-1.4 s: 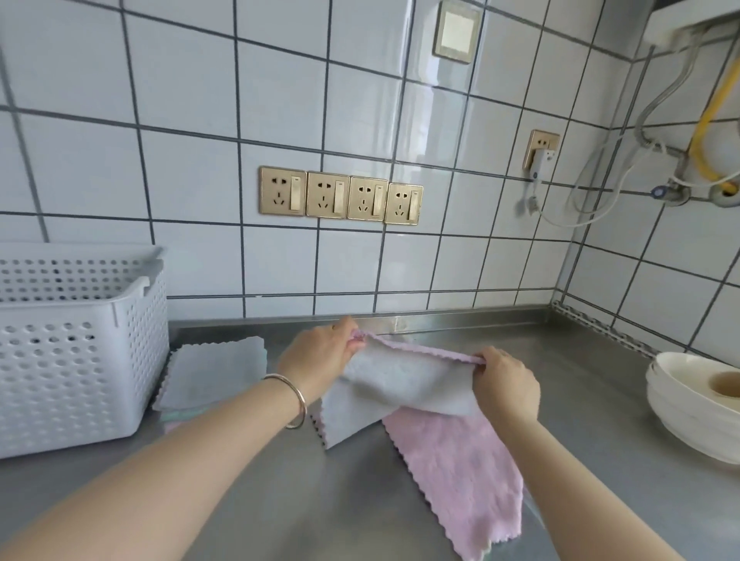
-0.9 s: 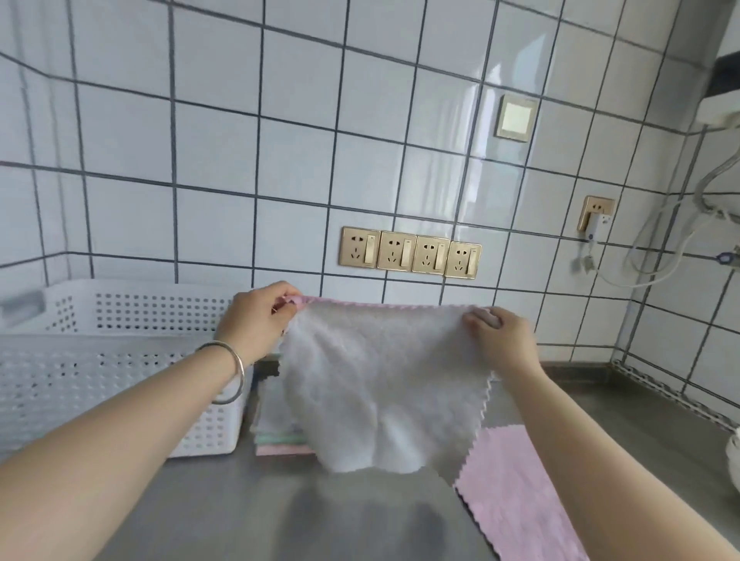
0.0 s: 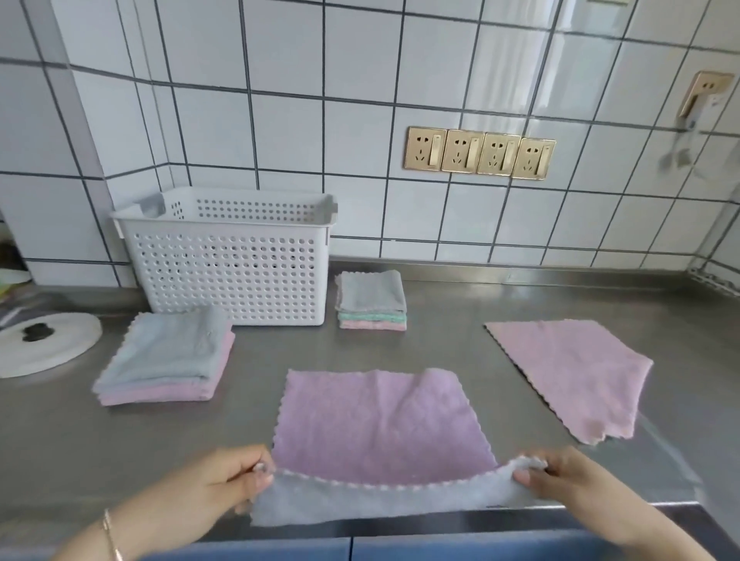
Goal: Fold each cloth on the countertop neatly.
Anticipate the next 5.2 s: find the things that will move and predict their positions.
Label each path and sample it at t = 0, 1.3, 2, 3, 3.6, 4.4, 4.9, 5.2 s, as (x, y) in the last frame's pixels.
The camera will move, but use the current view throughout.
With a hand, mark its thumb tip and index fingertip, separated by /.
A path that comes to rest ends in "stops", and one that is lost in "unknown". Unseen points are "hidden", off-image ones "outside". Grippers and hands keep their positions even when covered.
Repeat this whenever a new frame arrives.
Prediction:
grey and purple cloth: (382, 445) (383, 427) (382, 424) (326, 410) (329, 415) (378, 272) (371, 287) (364, 287)
left hand: (275, 463)/(265, 491) (313, 383)/(295, 372) (402, 394)/(390, 376) (297, 395)/(286, 378) (301, 403)/(267, 431) (364, 274)/(357, 271) (364, 289)/(348, 274) (394, 320)/(394, 290)
right hand: (502, 469)/(539, 495) (464, 381)/(478, 386) (460, 411)/(461, 406) (369, 466)/(337, 426) (375, 410)/(382, 416) (400, 270)/(405, 278) (390, 294)/(400, 290) (502, 359)/(507, 351)

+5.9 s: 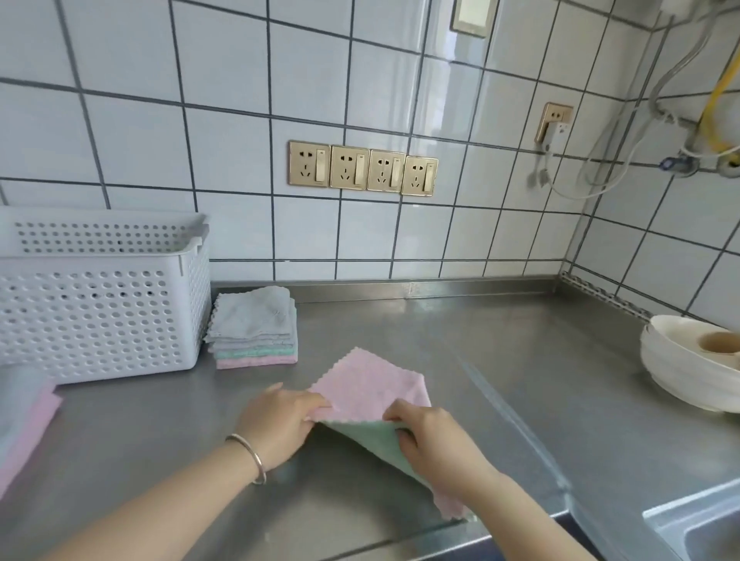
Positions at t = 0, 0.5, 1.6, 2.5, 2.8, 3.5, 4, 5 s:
green and pink cloth: (376, 411) (294, 347) (281, 490) (291, 459) (300, 458) (283, 457) (252, 457) (234, 457)
left hand: (307, 411)/(332, 409) (208, 266)/(206, 258) outside (179, 427)/(166, 429) (231, 421)/(221, 382) (317, 487)/(316, 427) (274, 410)/(251, 423) (172, 455)/(166, 452)
right hand: (405, 422)/(382, 412) (389, 267)/(375, 268) (388, 531)/(391, 546) (358, 419)/(363, 422) (373, 400)/(391, 381) (368, 472)/(374, 472) (268, 472)/(254, 444) (251, 525)/(237, 481)

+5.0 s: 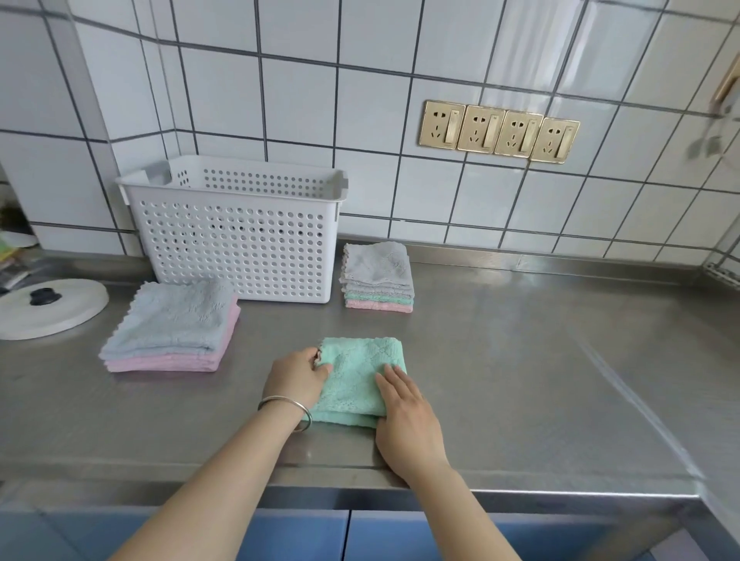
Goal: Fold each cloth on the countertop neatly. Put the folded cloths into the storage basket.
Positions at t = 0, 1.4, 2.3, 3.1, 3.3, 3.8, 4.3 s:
green and pink cloth: (356, 379) (356, 379) (173, 312) (181, 313) (183, 317) (187, 316) (140, 123)
grey and pink cloth stack: (173, 326) (173, 326) (173, 326) (169, 342) (168, 346) (165, 357) (99, 86)
left hand: (328, 362)/(321, 360) (321, 362)/(305, 359) (144, 314)/(128, 310) (168, 310)/(151, 337) (169, 314)/(146, 338) (172, 298)/(155, 338) (111, 96)/(143, 150)
right hand: (390, 427)/(375, 393) (383, 375)/(399, 349) (206, 312)/(222, 292) (201, 298)/(222, 331) (212, 302)/(225, 335) (218, 311)/(220, 339) (186, 124)/(203, 155)

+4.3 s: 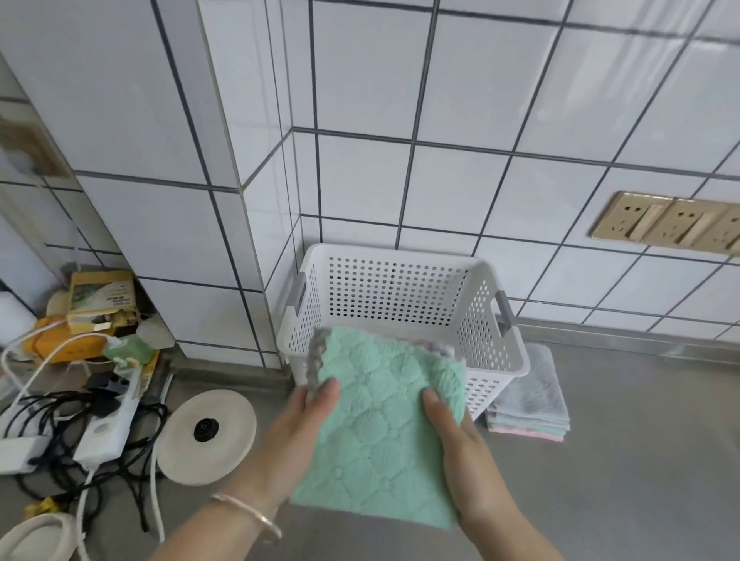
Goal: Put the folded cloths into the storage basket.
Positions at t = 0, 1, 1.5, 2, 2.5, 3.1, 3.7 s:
grey and purple cloth: (532, 387) (532, 387) (532, 387) (532, 387) (532, 387) (516, 379) (505, 390)
green and pink cloth: (382, 426) (364, 334) (357, 336) (353, 335) (343, 334) stops
grey and pink cloth stack: (318, 353) hidden hidden hidden hidden (352, 369) (352, 369)
left hand: (334, 368)/(332, 357) (343, 320)/(334, 322) (341, 318)/(327, 314) (351, 358)/(339, 312) (386, 304)/(377, 296) (593, 360)/(544, 353) (521, 379)/(488, 349)
right hand: (417, 393)/(408, 380) (385, 325)/(388, 339) (369, 316)/(370, 340) (361, 340)/(358, 303) (386, 298)/(382, 283) (557, 376)/(557, 388) (562, 381)/(561, 385)

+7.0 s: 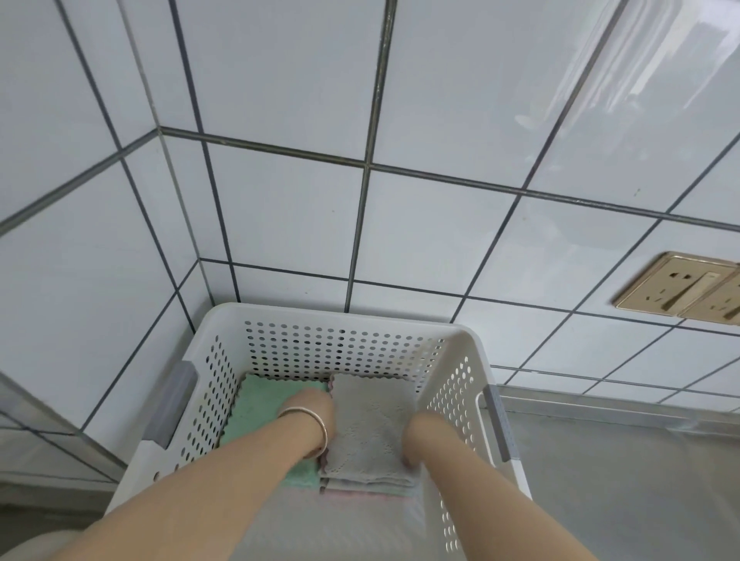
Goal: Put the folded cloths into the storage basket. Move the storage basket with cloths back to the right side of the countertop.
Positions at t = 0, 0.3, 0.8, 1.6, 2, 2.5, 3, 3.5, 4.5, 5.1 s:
grey and purple cloth: (370, 428) (364, 431) (367, 433) (385, 467) outside hidden hidden hidden hidden hidden
green and pink cloth: (264, 416) (264, 416) (264, 416) (275, 444) (330, 533) outside hidden hidden hidden hidden
grey and pink cloth stack: hidden hidden hidden (268, 540) outside outside hidden hidden hidden hidden
grey, green and pink cloth stack: (368, 487) (367, 486) (367, 486) (383, 538) outside hidden hidden hidden hidden hidden
white perforated storage basket: (330, 445) (330, 445) (330, 445) (343, 460) outside outside hidden hidden hidden hidden
left hand: (325, 425)/(320, 415) (352, 466)/(352, 387) (357, 439)/(350, 392) (231, 402)/(196, 380) (253, 469)/(243, 430) outside unknown
right hand: (418, 442)/(419, 434) (384, 457)/(373, 390) (385, 425)/(384, 395) (495, 408)/(487, 420) outside unknown

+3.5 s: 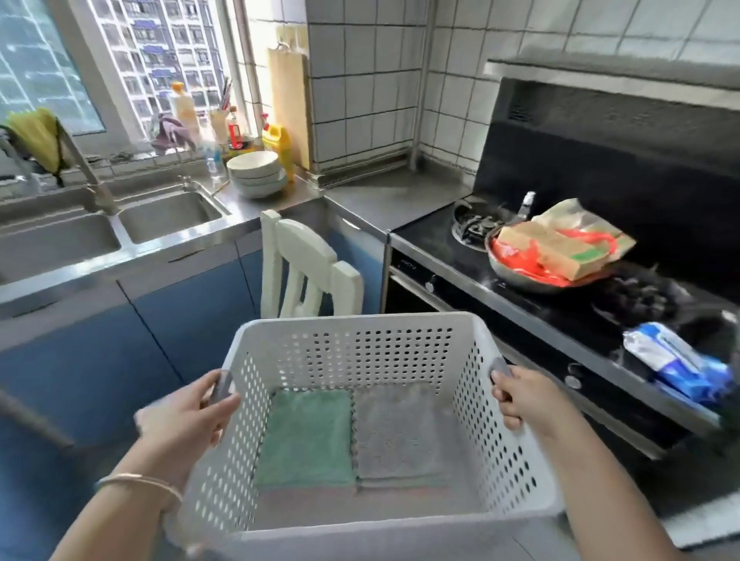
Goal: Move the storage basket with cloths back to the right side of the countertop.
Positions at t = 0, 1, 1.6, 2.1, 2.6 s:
grey and purple cloth: (399, 431) (470, 203) (420, 164) (391, 164) (381, 165)
green and pink cloth: (308, 437) (421, 193) (388, 158) (362, 162) (355, 168)
grey and pink cloth stack: (306, 492) (419, 211) (390, 177) (366, 177) (360, 179)
grey, green and pink cloth stack: (401, 482) (465, 240) (422, 190) (395, 186) (387, 185)
white perforated storage basket: (364, 434) (448, 199) (403, 162) (380, 164) (374, 167)
left hand: (240, 395)/(248, 378) (391, 149)/(395, 152) (356, 138)/(357, 139) (333, 151)/(335, 150) (330, 160)/(331, 151)
right hand: (490, 374)/(491, 385) (534, 179)/(539, 181) (458, 142)/(460, 141) (423, 146)/(423, 144) (410, 149)/(413, 149)

